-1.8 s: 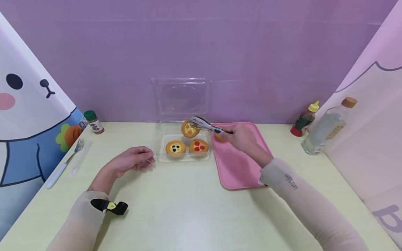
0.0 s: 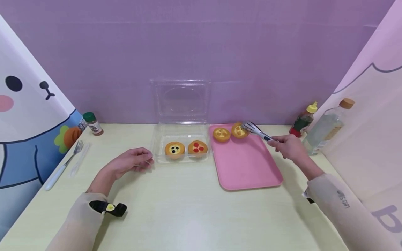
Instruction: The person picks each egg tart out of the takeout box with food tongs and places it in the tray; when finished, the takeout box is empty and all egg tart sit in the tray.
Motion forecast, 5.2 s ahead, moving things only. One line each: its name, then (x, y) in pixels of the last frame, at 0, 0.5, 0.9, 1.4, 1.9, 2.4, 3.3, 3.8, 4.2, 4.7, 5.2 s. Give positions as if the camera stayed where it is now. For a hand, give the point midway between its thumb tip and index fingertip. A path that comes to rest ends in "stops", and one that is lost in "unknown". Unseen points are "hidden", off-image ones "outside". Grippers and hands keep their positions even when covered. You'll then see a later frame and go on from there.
metal food tongs: (259, 132) (259, 135) (259, 135) (260, 135) (262, 133) (253, 128) (209, 142) (198, 145) (198, 146) (195, 146) (191, 147)
right hand: (269, 142) (269, 145) (269, 146) (269, 146) (269, 143) (259, 138) (215, 146) (204, 147) (203, 148) (200, 148) (199, 150)

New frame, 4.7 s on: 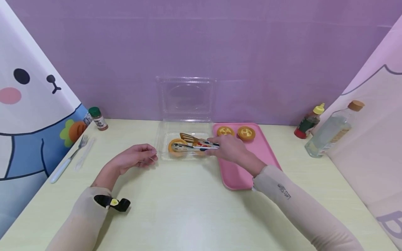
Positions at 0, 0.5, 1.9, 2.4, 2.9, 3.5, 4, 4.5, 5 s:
metal food tongs: (199, 144) (195, 145) (201, 143) (208, 139) (217, 132) (238, 134) (253, 134) (255, 143) (252, 148)
egg tart with blueberries: (178, 147) (177, 147) (180, 143) (188, 140) (197, 132) (216, 131) (231, 130) (235, 141) (233, 146)
right hand: (204, 146) (202, 148) (208, 145) (216, 143) (227, 138) (249, 139) (263, 141) (267, 150) (263, 154)

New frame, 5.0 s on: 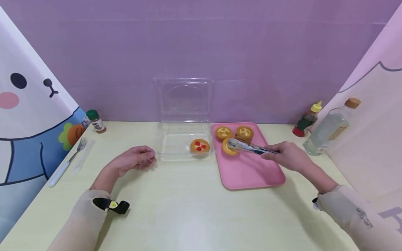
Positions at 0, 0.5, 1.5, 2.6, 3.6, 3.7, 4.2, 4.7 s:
metal food tongs: (251, 147) (248, 150) (247, 149) (249, 145) (229, 135) (226, 136) (219, 140) (218, 139)
right hand: (262, 153) (259, 156) (259, 156) (261, 151) (237, 140) (235, 140) (227, 144) (225, 142)

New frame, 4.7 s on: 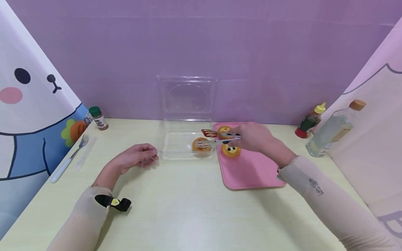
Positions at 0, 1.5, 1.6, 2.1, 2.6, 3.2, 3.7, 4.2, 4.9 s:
metal food tongs: (220, 138) (215, 142) (215, 142) (215, 137) (222, 134) (241, 131) (256, 134) (265, 138) (270, 148)
egg tart with red berries: (202, 146) (199, 142) (198, 142) (197, 137) (204, 131) (223, 127) (237, 128) (248, 132) (253, 143)
right hand: (228, 141) (225, 148) (225, 147) (225, 144) (234, 139) (252, 138) (268, 142) (277, 149) (283, 158)

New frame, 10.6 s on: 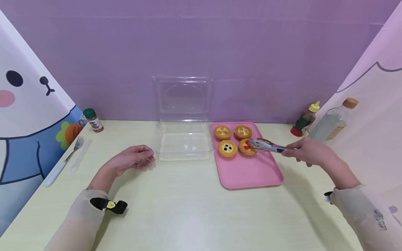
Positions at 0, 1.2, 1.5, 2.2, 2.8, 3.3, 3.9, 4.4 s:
metal food tongs: (269, 146) (285, 135) (285, 135) (286, 140) (288, 143) (287, 144) stops
right hand: (282, 156) (294, 142) (295, 143) (296, 147) (298, 150) (298, 150) (298, 153) (297, 156)

